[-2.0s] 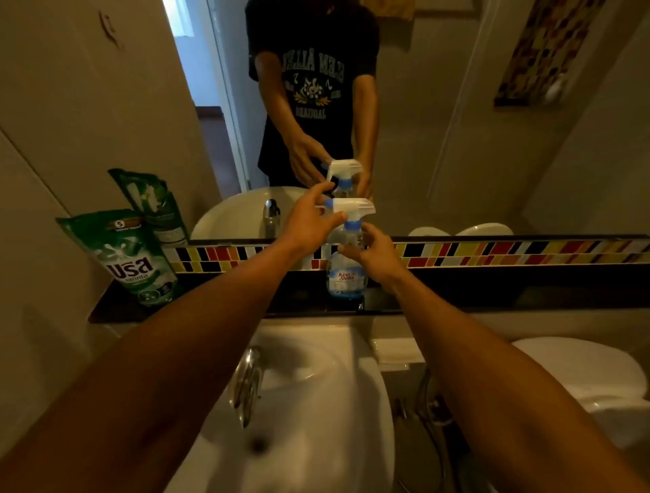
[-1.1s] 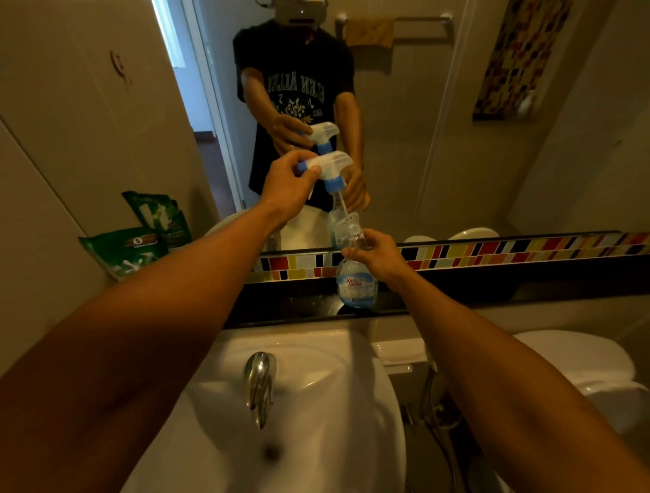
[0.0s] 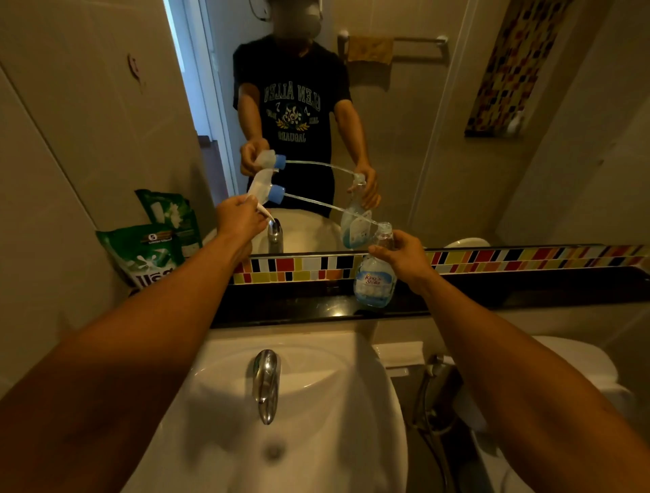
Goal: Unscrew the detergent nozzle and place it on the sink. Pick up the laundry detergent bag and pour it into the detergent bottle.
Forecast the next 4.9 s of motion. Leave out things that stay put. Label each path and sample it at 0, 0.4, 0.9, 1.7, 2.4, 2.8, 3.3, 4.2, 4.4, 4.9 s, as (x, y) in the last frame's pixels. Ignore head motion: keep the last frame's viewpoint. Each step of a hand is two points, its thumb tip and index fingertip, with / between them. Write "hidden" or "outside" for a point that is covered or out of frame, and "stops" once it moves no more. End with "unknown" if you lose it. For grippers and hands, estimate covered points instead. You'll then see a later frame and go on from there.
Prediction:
white and blue spray nozzle: (264, 189) (262, 233) (254, 281) (265, 291) (264, 296) (264, 296) (264, 296) (264, 296) hidden hidden
clear bottle with blue label: (377, 272) (367, 272) (345, 279) (311, 272) (316, 270) stops
green detergent refill pouch: (147, 262) (147, 262) (147, 262) (147, 262) (147, 262) (147, 262) (147, 268) (204, 242) (242, 238) (277, 254)
left hand: (255, 203)/(260, 202) (256, 245)/(259, 245) (249, 291)/(254, 293) (256, 298)/(254, 300) (209, 295)/(206, 297) (121, 283)/(118, 278) (116, 263)/(119, 259) (175, 205)/(182, 204) (218, 197)/(220, 198) (250, 213)/(254, 211)
right hand: (370, 250)/(375, 238) (366, 251)/(371, 239) (342, 259)/(344, 245) (308, 261)/(315, 239) (280, 283)/(283, 273) (203, 273)/(204, 262) (183, 270)/(178, 266) (239, 250)/(239, 248) (253, 255)/(275, 235) (276, 278)/(314, 238)

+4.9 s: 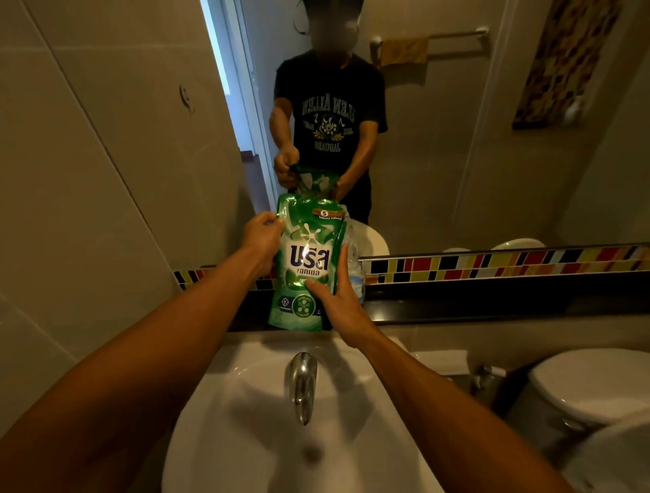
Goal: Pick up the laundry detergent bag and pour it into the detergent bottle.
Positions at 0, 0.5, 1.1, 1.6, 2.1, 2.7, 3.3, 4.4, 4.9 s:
green detergent refill pouch: (308, 259) (309, 261) (306, 259) (303, 254) (303, 253) (302, 253) (300, 252) stops
left hand: (283, 221)/(287, 219) (288, 224)/(285, 210) (289, 217)/(290, 203) (291, 211)/(291, 197) (291, 210)/(292, 196) (292, 209)/(292, 194) (292, 206)/(292, 192) (292, 201)/(292, 188) (291, 200)/(293, 187)
right hand: (308, 282)/(345, 243) (307, 280)/(343, 247) (305, 273)/(341, 248) (304, 267)/(338, 247) (302, 265)/(335, 246) (300, 263)/(333, 245) (298, 260)/(329, 242) (294, 253)/(326, 237) (295, 253)/(328, 237)

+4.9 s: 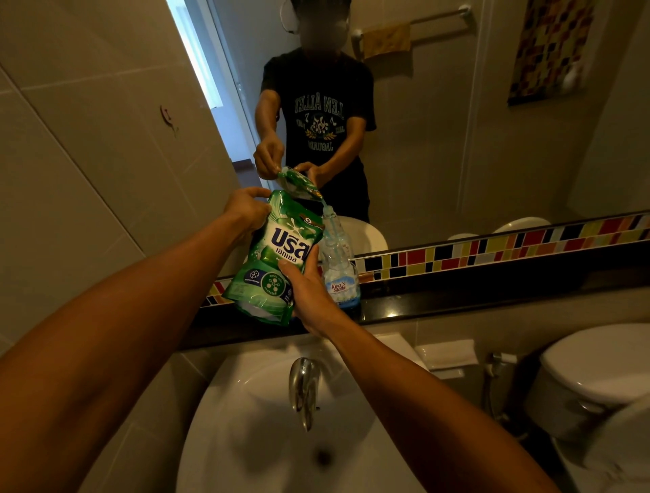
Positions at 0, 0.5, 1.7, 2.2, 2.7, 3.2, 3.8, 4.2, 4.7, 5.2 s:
green detergent refill pouch: (280, 255) (281, 255) (281, 252) (282, 252) (282, 252) (284, 255) (300, 271) (309, 272) (276, 282) (204, 300)
left hand: (269, 209)/(270, 195) (270, 206)/(272, 193) (272, 203)/(275, 192) (275, 202)/(279, 190) (276, 203)/(277, 191) (275, 206)/(277, 194) (272, 238)/(263, 225) (281, 252)/(288, 245) (244, 265)/(247, 261) (173, 292)/(173, 289)
right hand: (275, 261)/(310, 241) (275, 259)/(310, 241) (277, 259)/(312, 241) (278, 257)/(314, 241) (278, 260)/(312, 243) (277, 262)/(313, 241) (293, 280)/(332, 249) (315, 271)/(331, 248) (306, 272)/(302, 281) (235, 286)/(226, 286)

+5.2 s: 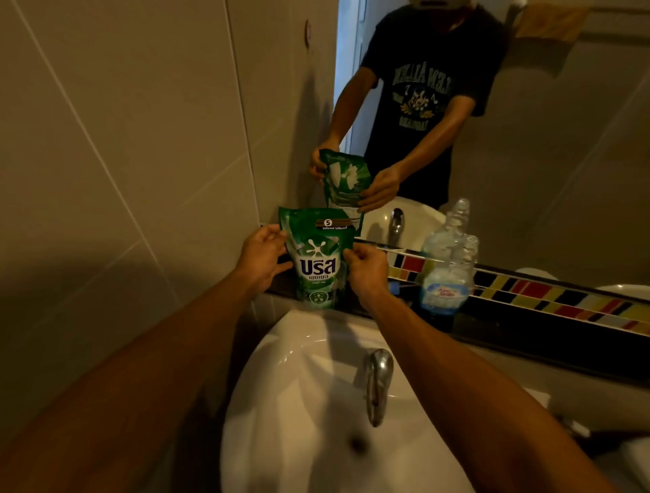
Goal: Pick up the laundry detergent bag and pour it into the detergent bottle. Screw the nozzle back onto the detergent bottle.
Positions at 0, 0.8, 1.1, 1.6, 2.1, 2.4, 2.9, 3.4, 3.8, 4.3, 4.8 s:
white and blue spray nozzle: (392, 289) (392, 289) (392, 289) (392, 289) (388, 286) (387, 288) (371, 265) (353, 204) (356, 182) (364, 184) (424, 202)
clear bottle with blue label: (450, 283) (450, 283) (450, 283) (450, 283) (447, 280) (446, 280) (451, 282) (487, 311) (491, 328) (483, 326) (456, 316)
green detergent refill pouch: (318, 257) (279, 234) stops
left hand: (287, 236)/(290, 233) (259, 230)/(247, 225) (303, 273)/(293, 263) (376, 294)/(363, 273) (397, 290)/(384, 278) (396, 296)/(378, 285) (381, 274)/(367, 264) (364, 210)/(345, 199) (366, 192)/(350, 174) (373, 195)/(361, 171) (427, 222)/(424, 188)
right hand: (347, 252)/(338, 249) (311, 243)/(314, 231) (356, 274)/(362, 260) (447, 296)/(463, 284) (457, 267)/(477, 243) (451, 270)/(460, 253) (460, 270)/(465, 251) (491, 288)/(498, 270) (482, 303)/(492, 279) (471, 302)/(477, 278) (446, 287)/(451, 265)

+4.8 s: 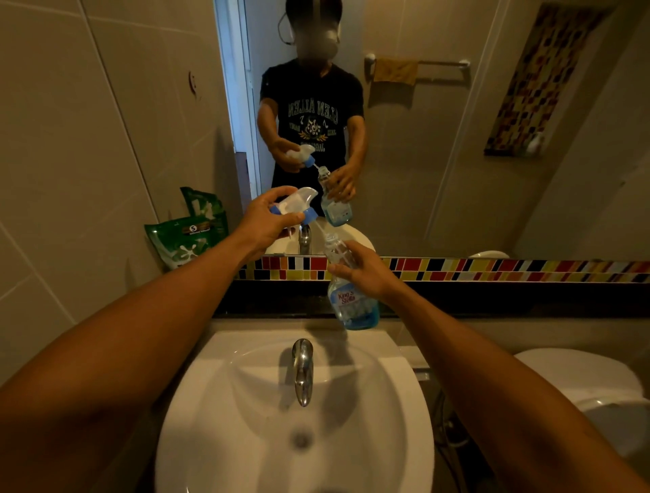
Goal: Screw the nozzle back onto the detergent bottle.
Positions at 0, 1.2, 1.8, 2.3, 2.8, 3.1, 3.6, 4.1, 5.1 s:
white and blue spray nozzle: (299, 203) (325, 216) (334, 208) (336, 207) (333, 205) stops
left hand: (304, 217)/(297, 193) (333, 231)/(326, 204) (336, 226)/(334, 194) (339, 224)/(336, 193) (341, 221)/(335, 192) stops
right hand: (329, 266)/(332, 249) (326, 262)/(329, 247) (332, 256)/(335, 241) (332, 256)/(335, 240) (331, 253)/(333, 238) (327, 251)/(330, 236) stops

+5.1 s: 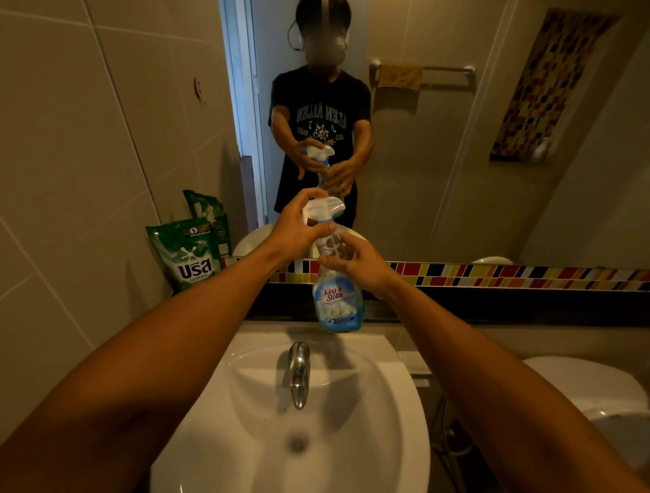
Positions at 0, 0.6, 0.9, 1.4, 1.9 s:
white and blue spray nozzle: (324, 209) (324, 217) (332, 224) (355, 234) (381, 228)
clear bottle with blue label: (337, 291) (335, 301) (337, 296) (352, 290) (374, 278)
left hand: (334, 225)/(326, 196) (334, 233)/(328, 205) (341, 240)/(332, 199) (333, 295)/(322, 271) (366, 284)/(360, 268)
right hand: (319, 256)/(324, 241) (327, 268)/(322, 255) (328, 272)/(327, 257) (347, 273)/(350, 250) (375, 257)/(376, 240)

